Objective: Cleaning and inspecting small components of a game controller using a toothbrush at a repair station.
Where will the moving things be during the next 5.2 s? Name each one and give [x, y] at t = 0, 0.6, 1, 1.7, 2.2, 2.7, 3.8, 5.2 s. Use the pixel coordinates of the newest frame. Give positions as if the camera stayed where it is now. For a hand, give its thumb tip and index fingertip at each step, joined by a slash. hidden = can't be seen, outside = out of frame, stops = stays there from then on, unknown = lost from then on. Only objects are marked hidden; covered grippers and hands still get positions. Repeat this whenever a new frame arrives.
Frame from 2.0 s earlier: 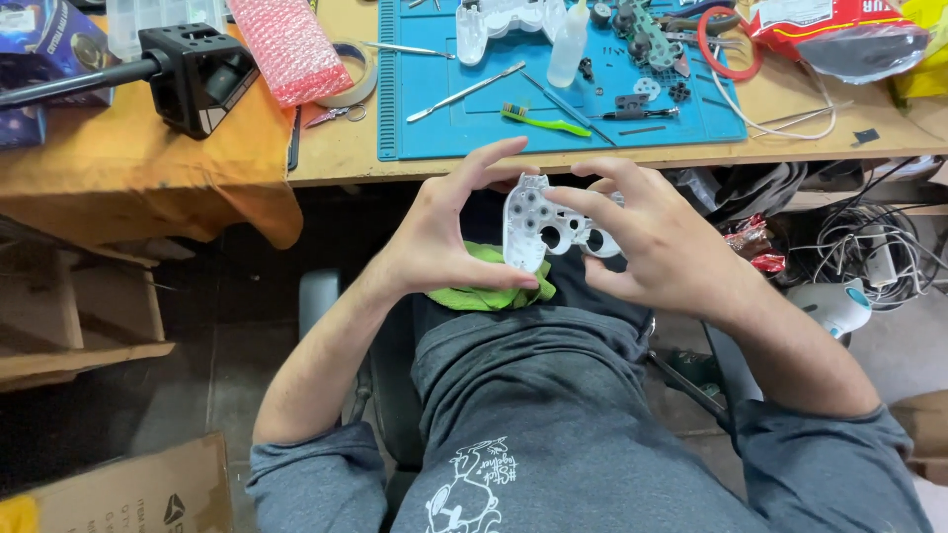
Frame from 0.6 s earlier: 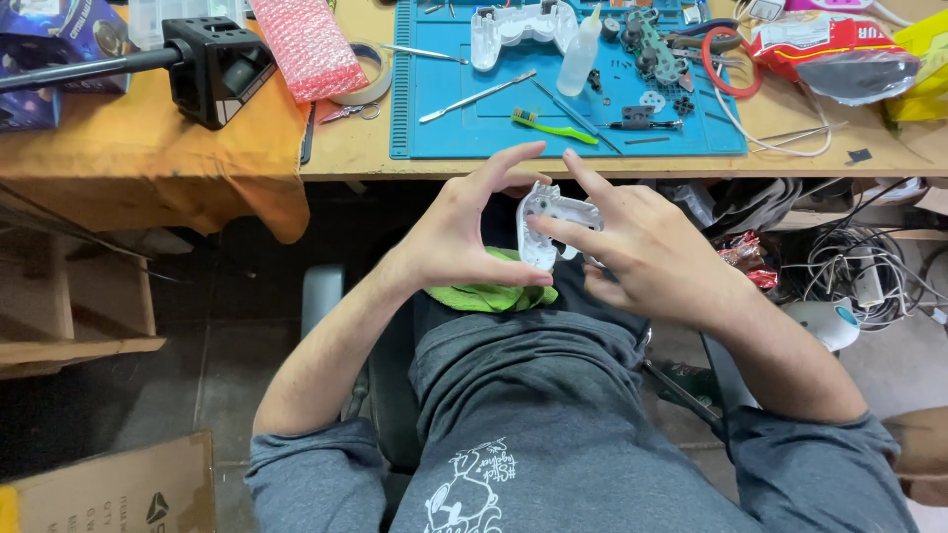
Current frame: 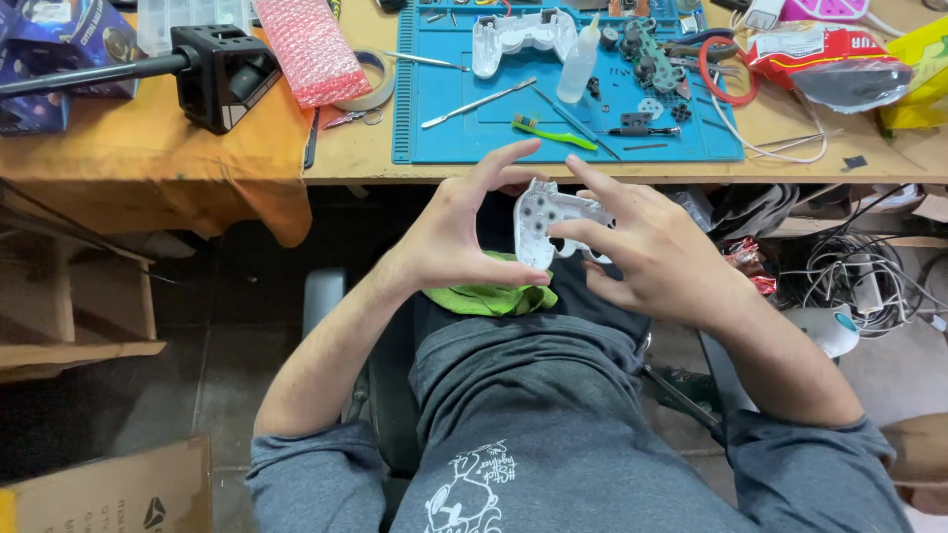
white controller front shell: [563, 216] [562, 205] [482, 107] [478, 115] [478, 128] stops
green toothbrush: [555, 135] [555, 135] [554, 136] [548, 101] [559, 109] stops
left hand: [546, 285]/[540, 145] [529, 262]/[513, 123] [445, 158]/[396, 57] [446, 161]/[409, 78] [446, 166]/[417, 88] [435, 145]/[405, 76] [468, 153]/[459, 98] [511, 182]/[512, 145]
right hand: [590, 255]/[557, 231] [592, 247]/[589, 164] [578, 148]/[576, 134] [558, 121]/[548, 111] [535, 148]/[539, 122] [585, 262]/[584, 270] [749, 412]/[740, 403] [605, 112]/[613, 97]

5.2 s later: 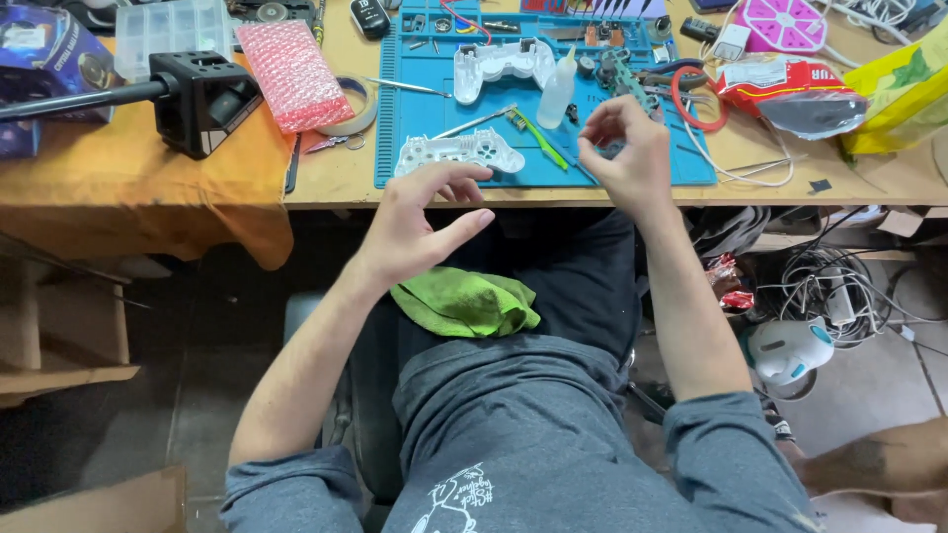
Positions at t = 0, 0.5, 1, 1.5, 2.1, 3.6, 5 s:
green toothbrush: [539, 139] [539, 139] [539, 139] [539, 139] [539, 139] [608, 155] [576, 295]
small black controller button: [582, 136] [550, 294] [566, 341] [572, 362] [561, 337] [546, 293] hidden
left hand: [492, 214]/[493, 178] [549, 292]/[552, 281] [558, 330]/[558, 330] [555, 350]/[564, 349] [556, 326]/[555, 334] [552, 296]/[540, 295] [552, 300]/[544, 296]
right hand: [584, 142]/[591, 128] [548, 299]/[589, 282] [566, 346]/[607, 318] [571, 372]/[610, 334] [562, 345]/[588, 317] [625, 182]/[627, 149] [575, 294]/[571, 295]

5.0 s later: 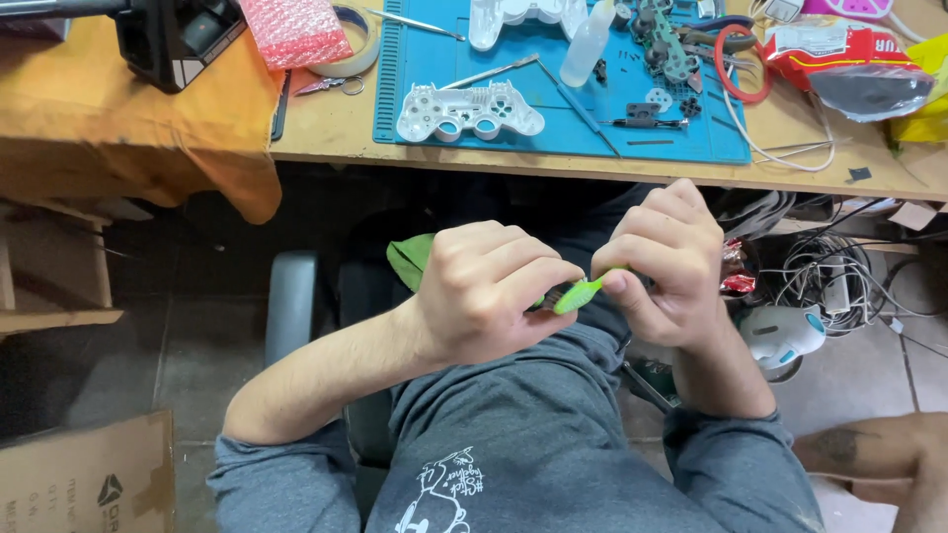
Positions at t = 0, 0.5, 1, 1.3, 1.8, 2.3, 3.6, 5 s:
green toothbrush: [610, 278] [669, 244] [652, 242] [665, 275] [673, 257] [648, 271] [634, 268] [626, 282]
small black controller button: hidden [573, 274] [567, 279] [583, 291] [584, 300] [579, 284] [589, 287] [581, 280]
left hand: [582, 283]/[573, 277] [565, 261]/[559, 280] [563, 266]/[563, 285] [574, 277]/[572, 294] [579, 294]/[578, 298] [580, 286]/[579, 288] [585, 285]/[584, 290] [576, 276]/[574, 280]
right hand: [613, 279]/[599, 276] [669, 240]/[653, 241] [643, 243]/[635, 249] [655, 265]/[628, 276] [669, 249]/[642, 263] [639, 266]/[623, 270] [590, 285]/[576, 289] [600, 278]/[609, 261]

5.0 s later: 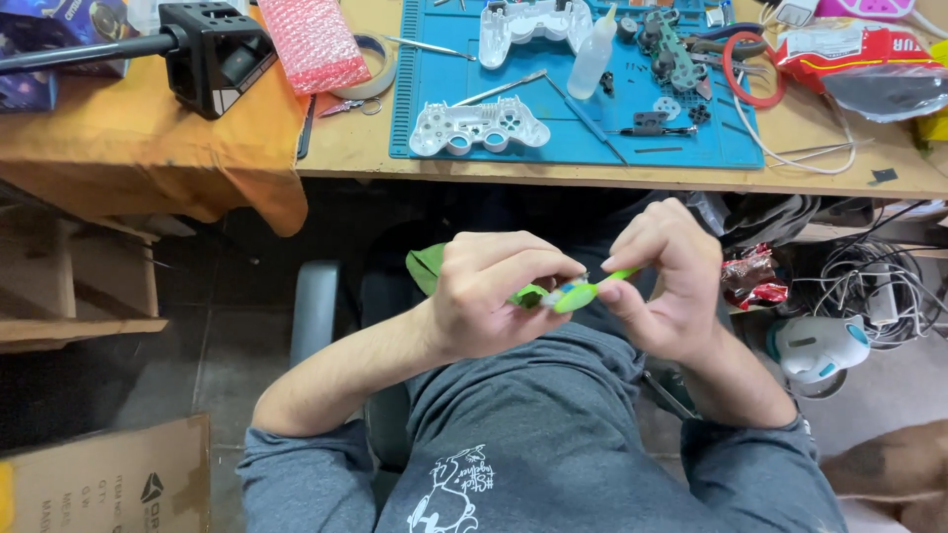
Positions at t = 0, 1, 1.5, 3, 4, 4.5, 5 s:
green toothbrush: [616, 277] [662, 252] [649, 260] [605, 254] [678, 222] [633, 250] [665, 224]
small black controller button: [579, 278] [566, 271] [580, 283] [579, 269] [580, 258] [593, 274] [579, 265]
left hand: [574, 274]/[572, 278] [563, 273]/[564, 270] [577, 282]/[576, 283] [579, 269]/[578, 267] [573, 257]/[575, 256] [581, 271]/[587, 269] [572, 260]/[574, 265]
right hand: [602, 278]/[613, 263] [658, 248]/[660, 241] [631, 263]/[642, 251] [600, 258]/[570, 271] [648, 247]/[626, 237] [593, 267]/[582, 270] [674, 213]/[629, 244]

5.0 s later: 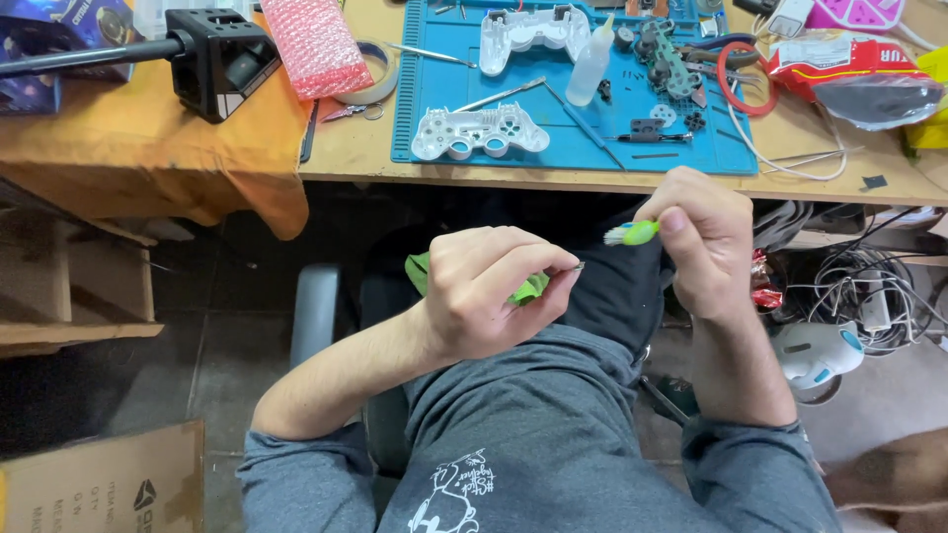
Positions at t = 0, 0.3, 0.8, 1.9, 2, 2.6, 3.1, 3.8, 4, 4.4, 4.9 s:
green toothbrush: [662, 227] [623, 259] [626, 237] [641, 242] [627, 250] [716, 241] [654, 288] [661, 297] [651, 243] [629, 257] [636, 243]
small black controller button: [579, 265] [580, 266] [581, 268] [570, 259] [560, 268] [573, 252] [587, 277] [593, 280] [578, 277] [574, 281] [572, 266]
left hand: [572, 260]/[574, 265] [578, 264]/[577, 262] [571, 256]/[574, 264] [567, 253]/[561, 259] [569, 255]/[562, 260] [568, 265]/[570, 257] [576, 283]/[585, 274] [584, 288]/[593, 279] [571, 281]/[575, 275] [569, 279]/[571, 279] [566, 267]/[563, 273]
right hand: [671, 215]/[627, 246] [603, 256]/[601, 276] [581, 268]/[577, 268] [635, 240]/[628, 236] [614, 252]/[614, 244] [626, 258]/[639, 227] [586, 277]/[582, 267] [593, 285]/[604, 257] [661, 256]/[619, 240] [635, 256]/[607, 261] [626, 241]/[621, 240]

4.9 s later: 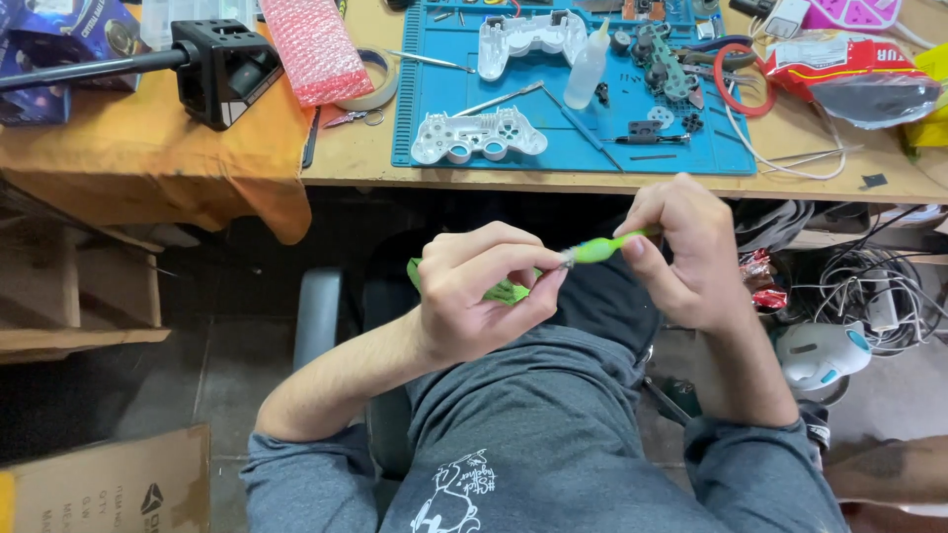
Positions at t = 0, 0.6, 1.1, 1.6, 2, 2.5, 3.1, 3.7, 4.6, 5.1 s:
green toothbrush: [630, 238] [629, 251] [612, 246] [619, 233] [685, 158] [624, 131] [628, 137] [625, 144] stops
small black controller button: [566, 262] [579, 272] [579, 271] [566, 254] [544, 244] [520, 185] [528, 193] [568, 236] [590, 212] [583, 217]
left hand: [560, 263]/[557, 269] [566, 264]/[572, 273] [565, 258]/[574, 262] [562, 256]/[563, 252] [548, 244]/[543, 248] [513, 191]/[525, 182] [532, 203]/[532, 177] [564, 231]/[568, 233] [512, 208]/[477, 111] [456, 183]/[425, 86]
right hand: [621, 238]/[618, 237] [580, 276]/[577, 266] [578, 267]/[562, 267] [625, 217]/[616, 228] [680, 147]/[692, 164] [625, 136]/[626, 127] [630, 141]/[634, 126] [568, 244]/[570, 228] [590, 217]/[596, 206] [589, 221]/[586, 213]

